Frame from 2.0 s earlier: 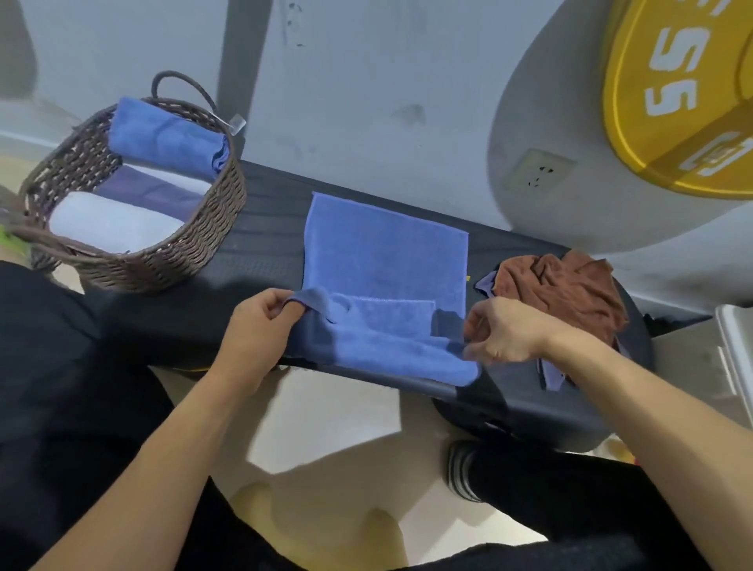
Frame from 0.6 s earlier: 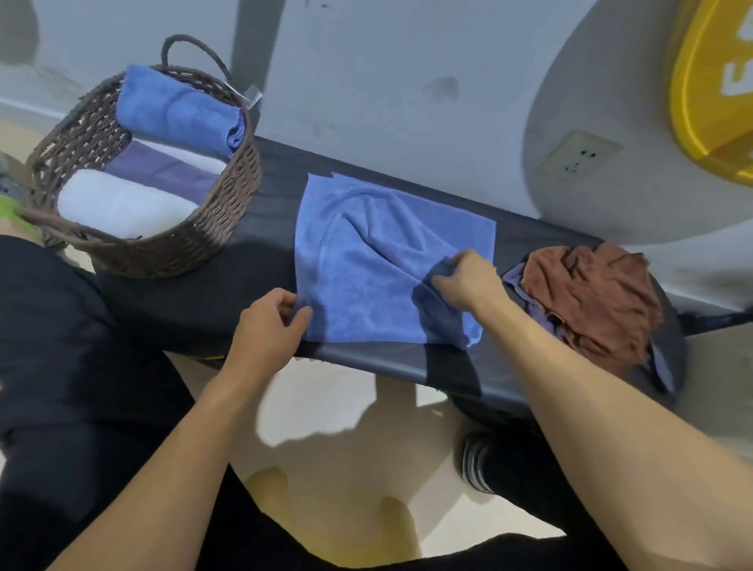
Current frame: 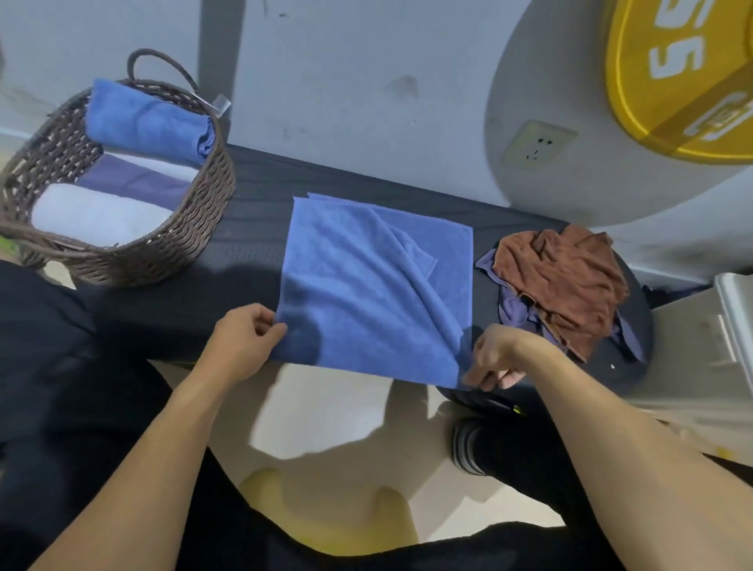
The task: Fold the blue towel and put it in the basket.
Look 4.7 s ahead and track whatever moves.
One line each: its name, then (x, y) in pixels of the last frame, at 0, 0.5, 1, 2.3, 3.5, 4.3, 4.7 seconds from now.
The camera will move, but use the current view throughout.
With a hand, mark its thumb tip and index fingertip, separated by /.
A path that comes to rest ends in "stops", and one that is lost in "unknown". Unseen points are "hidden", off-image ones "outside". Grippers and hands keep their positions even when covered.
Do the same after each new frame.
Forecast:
blue towel: (376, 292) (369, 290) (358, 290) (357, 291) (351, 286) stops
left hand: (284, 325)/(279, 327) (279, 332)/(268, 342) (281, 329)/(271, 332) (260, 348)/(258, 348) (312, 238)/(308, 216) (322, 234)/(316, 206) (309, 194)/(307, 189)
right hand: (467, 384)/(475, 378) (386, 233)/(399, 221) (352, 204)/(365, 211) (317, 193)/(336, 190) (415, 254)/(421, 260) (440, 232)/(442, 246) (447, 235)/(450, 244)

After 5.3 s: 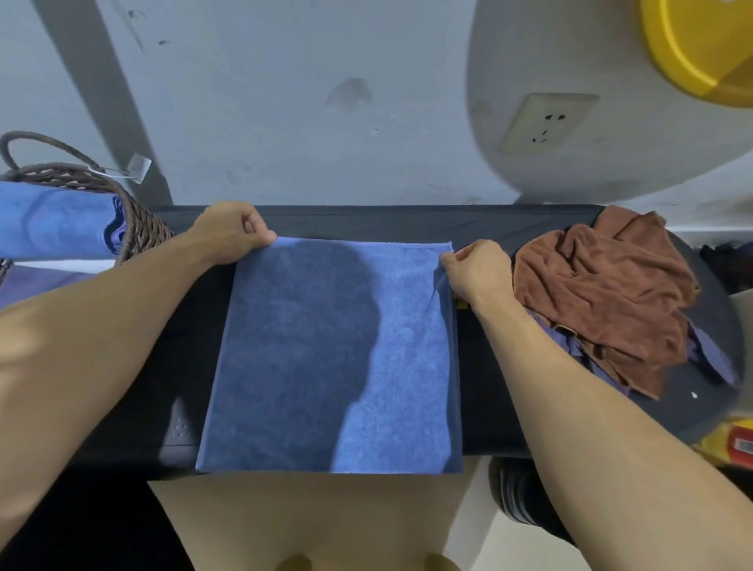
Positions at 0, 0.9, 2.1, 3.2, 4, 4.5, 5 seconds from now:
blue towel: (339, 353) (333, 354) (330, 362) (339, 354) (324, 396) (332, 378) (334, 395)
left hand: (272, 238)/(260, 238) (321, 400)/(315, 352) (305, 461)/(306, 440) (299, 412)/(275, 435) (222, 453)/(210, 466) (222, 404)/(213, 426) (220, 376)/(214, 399)
right hand: (451, 254)/(455, 277) (377, 347)/(382, 316) (360, 437)/(361, 440) (365, 433)/(379, 425) (469, 432)/(469, 425) (444, 389)/(455, 396) (434, 352)/(452, 374)

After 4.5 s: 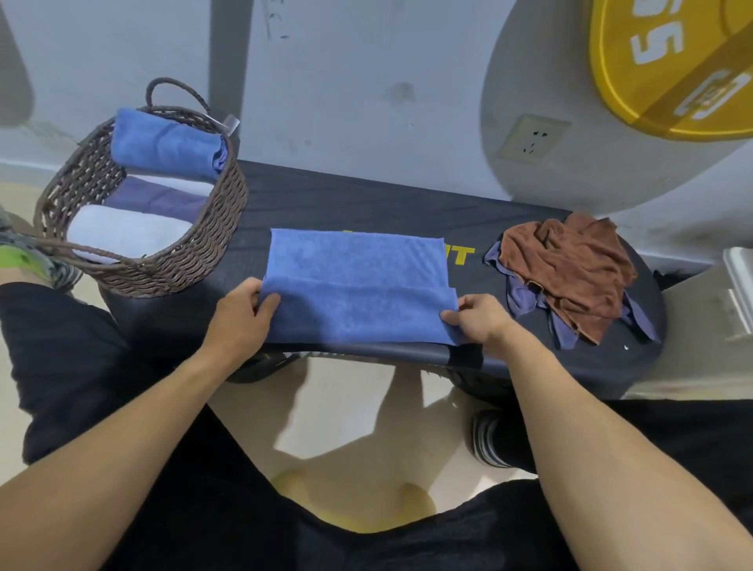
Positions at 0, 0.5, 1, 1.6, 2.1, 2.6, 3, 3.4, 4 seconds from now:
blue towel: (359, 290) (359, 303) (357, 302) (360, 302) (361, 296) (360, 301) (360, 302) (357, 302) (348, 300)
left hand: (276, 293)/(268, 307) (274, 277)/(269, 291) (268, 267)/(266, 275) (266, 260)/(262, 266) (293, 288)/(271, 264) (328, 315)/(311, 281) (376, 305)/(372, 267) (378, 314)/(377, 276) (355, 301)/(358, 286)
right hand: (440, 315)/(448, 320) (437, 283)/(448, 297) (445, 284)/(445, 297) (447, 266)/(450, 283) (452, 275)/(464, 266) (390, 303)/(402, 273) (437, 302)/(458, 296) (416, 313)/(436, 309) (396, 297)/(420, 293)

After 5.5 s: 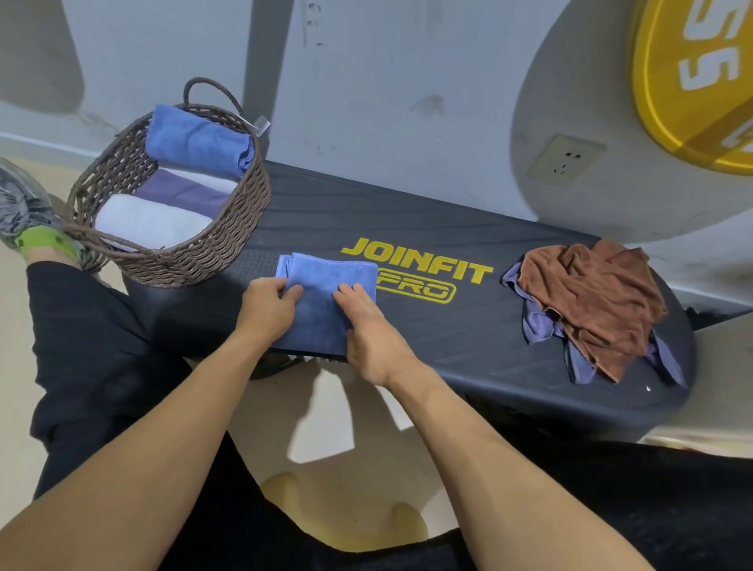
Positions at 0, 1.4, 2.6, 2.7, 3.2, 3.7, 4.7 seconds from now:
blue towel: (325, 304) (387, 322) (422, 338) (419, 336) (418, 324) (426, 327) (423, 331)
left hand: (295, 289)/(284, 309) (378, 292)/(382, 267) (386, 352)/(398, 345) (386, 359)/(397, 344) (388, 332)/(391, 331) (392, 314)/(375, 318) (395, 303)/(367, 316)
right hand: (353, 335)/(341, 292) (388, 325)/(379, 267) (438, 348)/(428, 335) (431, 373)/(420, 349) (430, 378)/(427, 341) (442, 357)/(449, 340) (451, 318)/(473, 341)

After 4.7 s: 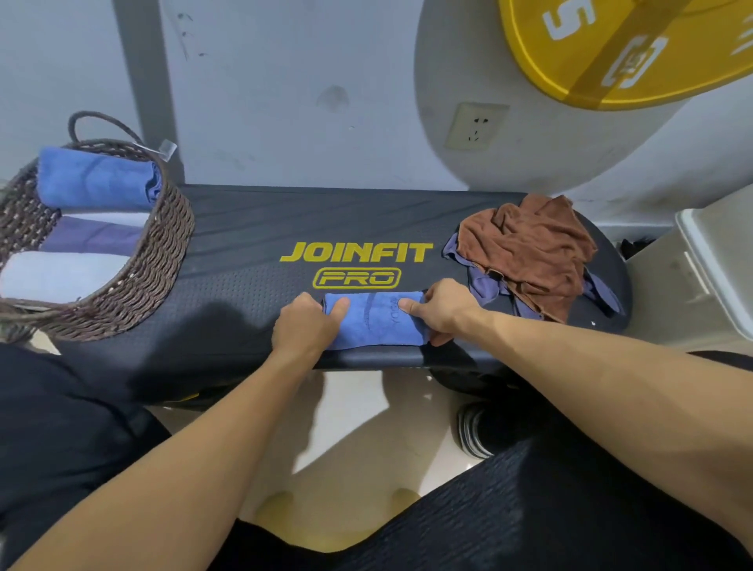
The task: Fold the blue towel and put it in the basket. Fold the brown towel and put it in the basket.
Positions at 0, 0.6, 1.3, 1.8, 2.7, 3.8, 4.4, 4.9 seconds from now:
blue towel: (375, 319) (379, 309) (410, 273) (342, 278) (140, 225) (133, 229) (84, 235) (84, 235)
left hand: (342, 299)/(318, 318) (369, 281)/(356, 299) (410, 210)/(401, 229) (332, 222)/(328, 246) (34, 196)/(33, 200) (57, 131)/(69, 156) (489, 226)/(477, 236) (548, 220)/(540, 232)
right hand: (399, 300)/(425, 318) (410, 297)/(431, 313) (381, 265)/(392, 260) (355, 302)/(358, 300) (104, 195)/(139, 203) (151, 194)/(147, 180) (555, 264)/(560, 252) (540, 233)/(544, 233)

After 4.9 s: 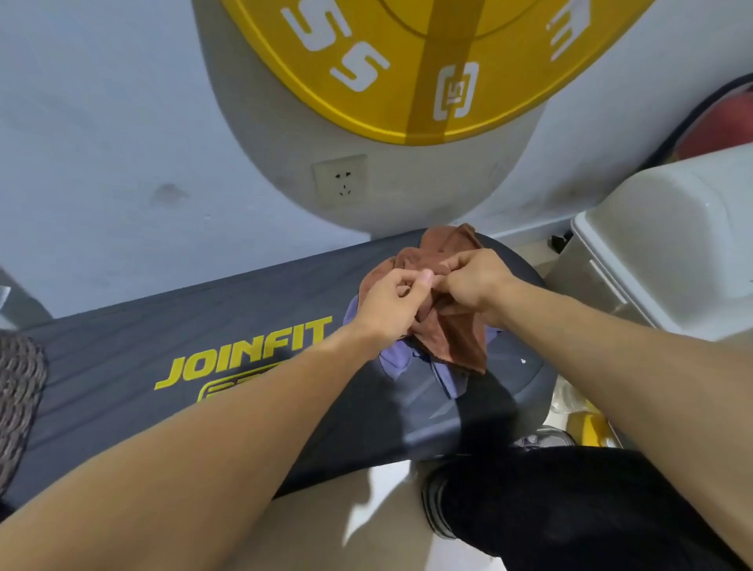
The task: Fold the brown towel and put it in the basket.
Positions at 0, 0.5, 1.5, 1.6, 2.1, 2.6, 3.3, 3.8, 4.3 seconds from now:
brown towel: (433, 300) (282, 317) (226, 381) (222, 386) (224, 389) (269, 424) (283, 411) (272, 407) (274, 401)
left hand: (428, 273)/(428, 283) (216, 275)/(225, 262) (112, 370)/(81, 379) (113, 385)/(90, 369) (158, 413)/(161, 398) (207, 364)/(173, 376) (218, 329)/(205, 338) (157, 328)/(153, 338) (151, 321)/(144, 338)
right hand: (427, 285)/(431, 285) (242, 281)/(241, 270) (265, 363)/(289, 345) (264, 365)/(285, 356) (251, 314)/(254, 329) (298, 328)/(313, 319) (318, 313)/(336, 305) (318, 300)/(322, 301) (324, 265)/(330, 268)

